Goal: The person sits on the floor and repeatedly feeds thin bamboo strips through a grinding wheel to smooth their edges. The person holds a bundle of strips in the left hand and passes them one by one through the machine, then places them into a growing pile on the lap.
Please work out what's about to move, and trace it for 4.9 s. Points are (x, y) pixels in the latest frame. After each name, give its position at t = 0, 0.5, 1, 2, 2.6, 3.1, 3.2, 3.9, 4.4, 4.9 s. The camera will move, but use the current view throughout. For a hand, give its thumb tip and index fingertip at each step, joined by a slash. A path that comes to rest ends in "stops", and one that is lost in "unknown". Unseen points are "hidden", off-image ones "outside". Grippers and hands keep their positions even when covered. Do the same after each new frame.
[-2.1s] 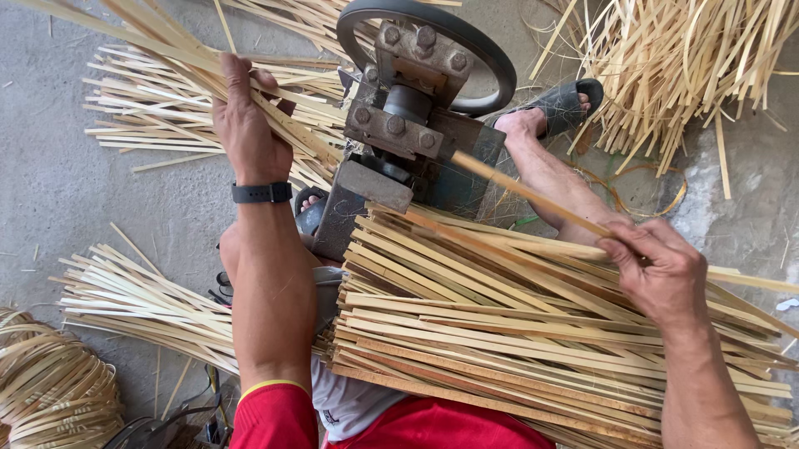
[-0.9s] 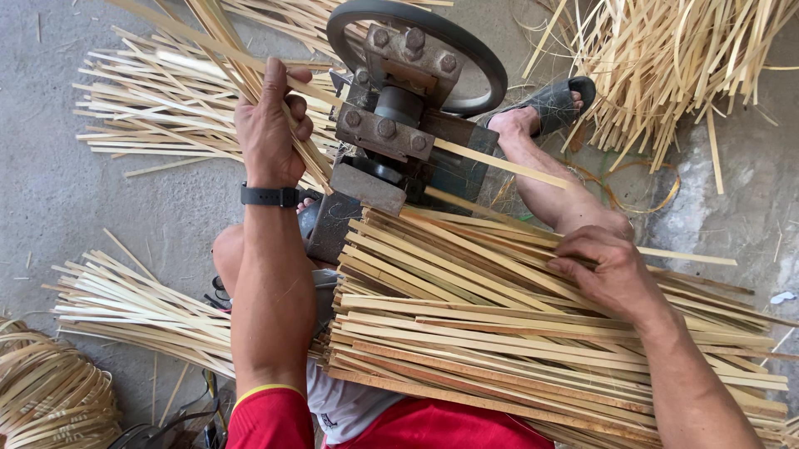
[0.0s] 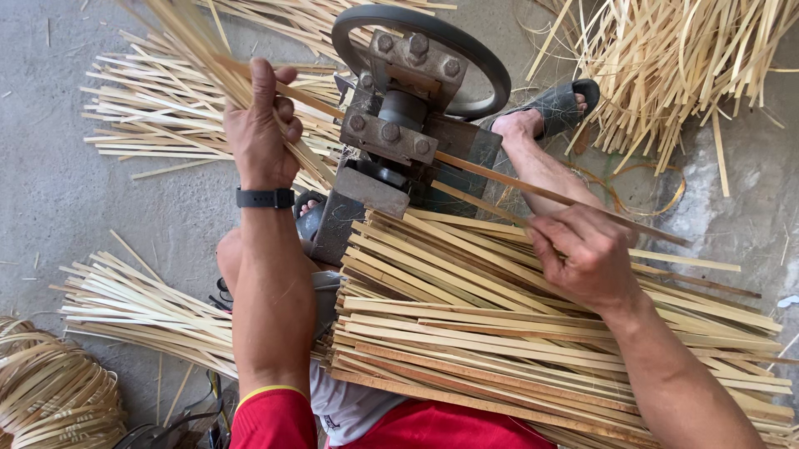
bundle of bamboo strips: (235, 87) (247, 90) (222, 88) (216, 88) (237, 90) (220, 86) (239, 90) (223, 87) (242, 84) (247, 85)
bamboo strip: (449, 160) (216, 56) hidden hidden hidden hidden hidden hidden hidden hidden
bamboo strip: hidden (627, 227) (511, 174) hidden hidden hidden hidden hidden hidden hidden
bamboo strip: hidden hidden hidden (493, 178) (177, 56) hidden hidden hidden hidden hidden
bamboo strip: hidden hidden hidden hidden (618, 226) (454, 163) (338, 115) hidden hidden hidden
bamboo strip: hidden hidden hidden hidden hidden hidden hidden (601, 236) (490, 174) (173, 40)
bamboo strip: hidden hidden hidden hidden hidden hidden hidden hidden (552, 264) (601, 258)
left hand: (253, 67)/(266, 77) (263, 65)/(272, 79) (235, 66)/(250, 78) (230, 68)/(242, 75) (247, 62)/(255, 71) (233, 66)/(247, 78) (255, 63)/(278, 81) (222, 66)/(244, 68) (263, 64)/(277, 77) (262, 63)/(270, 72)
right hand: (528, 228)/(531, 220) (579, 220)/(581, 207) (508, 229)/(503, 216) (518, 227)/(522, 220) (618, 226)/(622, 223) (518, 250)/(525, 235) (512, 280)/(517, 259) (584, 230)/(588, 224) (514, 254)/(520, 233) (548, 283)/(549, 268)

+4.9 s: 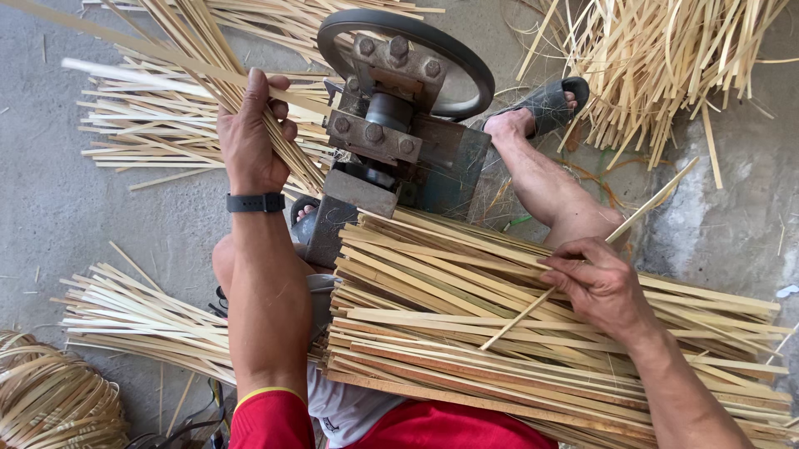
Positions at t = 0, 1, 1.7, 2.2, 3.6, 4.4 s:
bundle of bamboo strips: (237, 94) (232, 96) (184, 97) (220, 95) (233, 100) (203, 90)
bamboo strip: hidden hidden (568, 244) (608, 207) hidden hidden
left hand: (251, 72)/(259, 80) (252, 75)/(256, 78) (194, 79)/(215, 87) (251, 77)/(247, 77) (250, 72)/(257, 80) (222, 71)/(234, 89)
right hand: (543, 280)/(543, 265) (605, 263)/(586, 236) (645, 257)/(638, 243) (540, 207)/(537, 194) (515, 262)/(516, 247) (532, 211)/(536, 197)

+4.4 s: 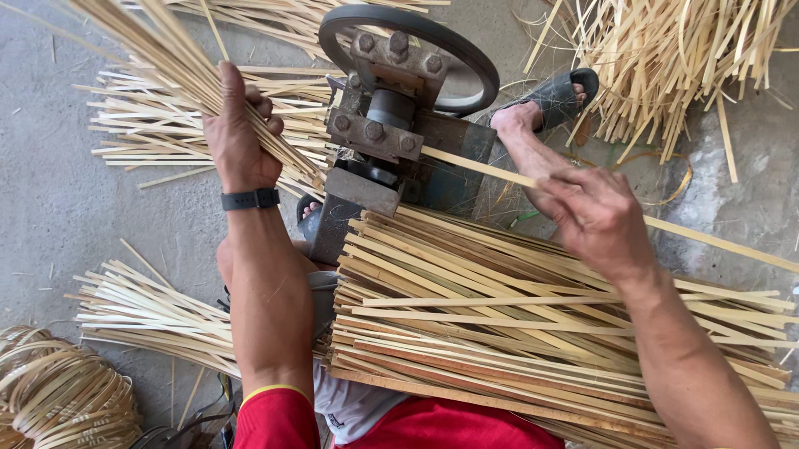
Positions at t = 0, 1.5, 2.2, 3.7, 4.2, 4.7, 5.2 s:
bundle of bamboo strips: (206, 87) (234, 91) (223, 91) (183, 87) (238, 97) (206, 99) (198, 91)
bamboo strip: hidden (439, 156) (172, 61) hidden hidden hidden hidden
bamboo strip: hidden hidden hidden (613, 209) (322, 113) (154, 78) hidden
bamboo strip: hidden hidden hidden hidden hidden (617, 214) (460, 161)
left hand: (224, 68)/(237, 86) (264, 72)/(266, 73) (229, 70)/(252, 85) (211, 70)/(225, 87) (263, 72)/(259, 70) (202, 71)/(228, 74) (216, 78)/(218, 80)
right hand: (538, 206)/(542, 191) (526, 258)/(530, 237) (639, 251)/(637, 247) (592, 204)/(592, 199) (534, 256)/(536, 246) (625, 222)/(626, 220) (529, 228)/(528, 212)

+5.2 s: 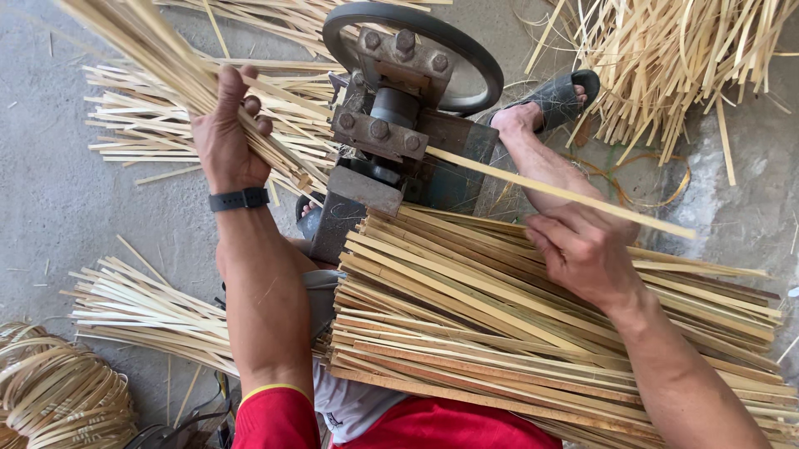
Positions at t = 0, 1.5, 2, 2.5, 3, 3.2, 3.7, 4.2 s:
bundle of bamboo strips: (200, 87) (238, 90) (197, 85) (241, 86) (191, 81) (223, 82) (236, 88) (191, 83)
bamboo strip: hidden (608, 237) (618, 202) (262, 72) hidden hidden hidden hidden
bamboo strip: hidden hidden hidden hidden (619, 209) (503, 175) (194, 55) hidden
bamboo strip: hidden hidden hidden hidden hidden hidden (591, 258) (619, 214)
left hand: (218, 74)/(220, 76) (260, 67)/(263, 70) (221, 70)/(229, 78) (271, 69)/(272, 67) (215, 65)/(225, 82) (251, 72)/(249, 69) (256, 66)/(263, 72) (214, 71)/(221, 81)
right hand: (530, 229)/(529, 213) (605, 238)/(607, 232) (547, 210)/(555, 191) (551, 261)/(550, 251) (569, 199)/(565, 190) (522, 212)/(524, 197) (561, 249)/(557, 246) (533, 203)/(535, 185)

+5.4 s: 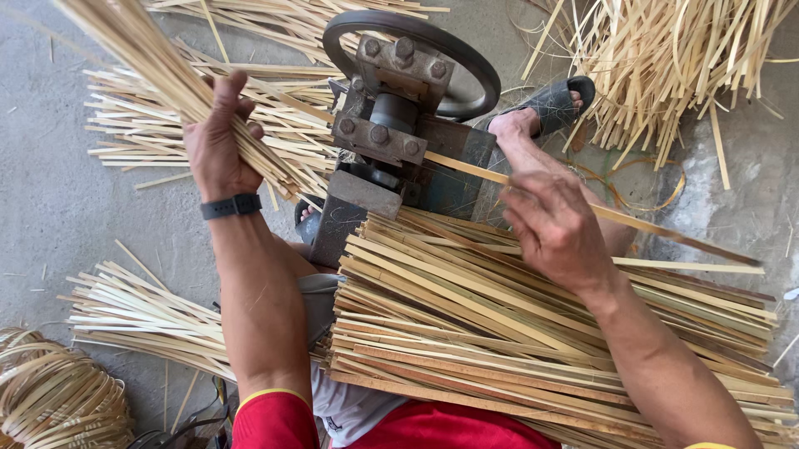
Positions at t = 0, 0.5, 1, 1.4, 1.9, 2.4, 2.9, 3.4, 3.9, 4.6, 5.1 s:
bundle of bamboo strips: (187, 97) (233, 100) (185, 97) (234, 98) (203, 93) (232, 95) (209, 95) (229, 97) (235, 94) (183, 98) (218, 101)
bamboo strip: (518, 185) (209, 64) hidden hidden hidden hidden hidden hidden hidden hidden hidden
bamboo strip: hidden hidden (586, 204) (314, 103) hidden hidden hidden hidden hidden hidden hidden
bamboo strip: (587, 258) (587, 258) (587, 258) (589, 261) (615, 215) (347, 119) hidden hidden hidden hidden hidden
bamboo strip: hidden hidden hidden hidden hidden hidden (622, 228) (442, 159) (198, 60) hidden hidden
bamboo strip: hidden hidden hidden hidden hidden hidden hidden hidden hidden (602, 254) (616, 211)
left hand: (222, 81)/(213, 79) (263, 76)/(275, 76) (209, 77)/(225, 86) (268, 78)/(271, 72) (217, 74)/(232, 87) (269, 76)/(269, 70) (216, 72)/(235, 84) (266, 83)/(267, 70) (254, 69)/(266, 74) (205, 81)/(199, 62) (263, 90)/(250, 90)
right hand: (503, 215)/(503, 201) (547, 269)/(544, 254) (521, 196)/(518, 181) (523, 260)/(523, 246) (588, 206)/(590, 202) (520, 253)/(521, 238) (619, 225)/(619, 225) (523, 221)/(528, 213) (533, 260)/(533, 252) (571, 255)/(573, 246) (605, 213)/(611, 206)

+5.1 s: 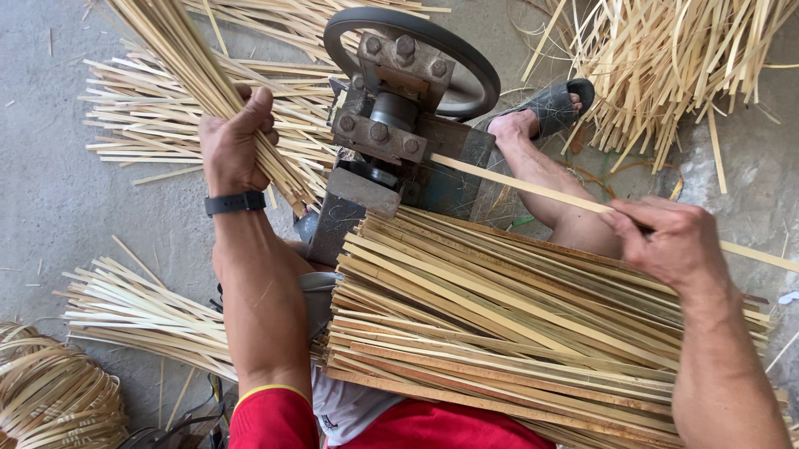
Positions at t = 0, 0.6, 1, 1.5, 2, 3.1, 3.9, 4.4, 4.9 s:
bundle of bamboo strips: (218, 97) (206, 95) (208, 95) (210, 95) (228, 95) (235, 95) (194, 92) (228, 95) (166, 89)
bamboo strip: (614, 213) (330, 116) hidden hidden hidden hidden hidden hidden hidden
bamboo strip: hidden hidden (610, 228) (445, 161) (199, 63) hidden hidden hidden hidden
bamboo strip: hidden hidden hidden hidden (591, 259) (254, 82) hidden hidden hidden
bamboo strip: hidden hidden hidden hidden hidden hidden (612, 212) (289, 98) hidden
left hand: (264, 88)/(251, 87) (238, 72)/(239, 72) (214, 71)/(231, 80) (240, 81)/(243, 75) (250, 74)/(261, 71) (257, 72)/(271, 75) (223, 79)/(229, 76) (263, 76)/(255, 66) (192, 76)/(204, 86)
right hand: (603, 215)/(609, 209) (515, 265)/(518, 257) (591, 228)/(589, 219) (509, 235)/(510, 226) (547, 252)/(547, 247) (532, 244)/(534, 237) (578, 206)/(578, 199) (537, 248)/(534, 240) (583, 206)/(584, 202)

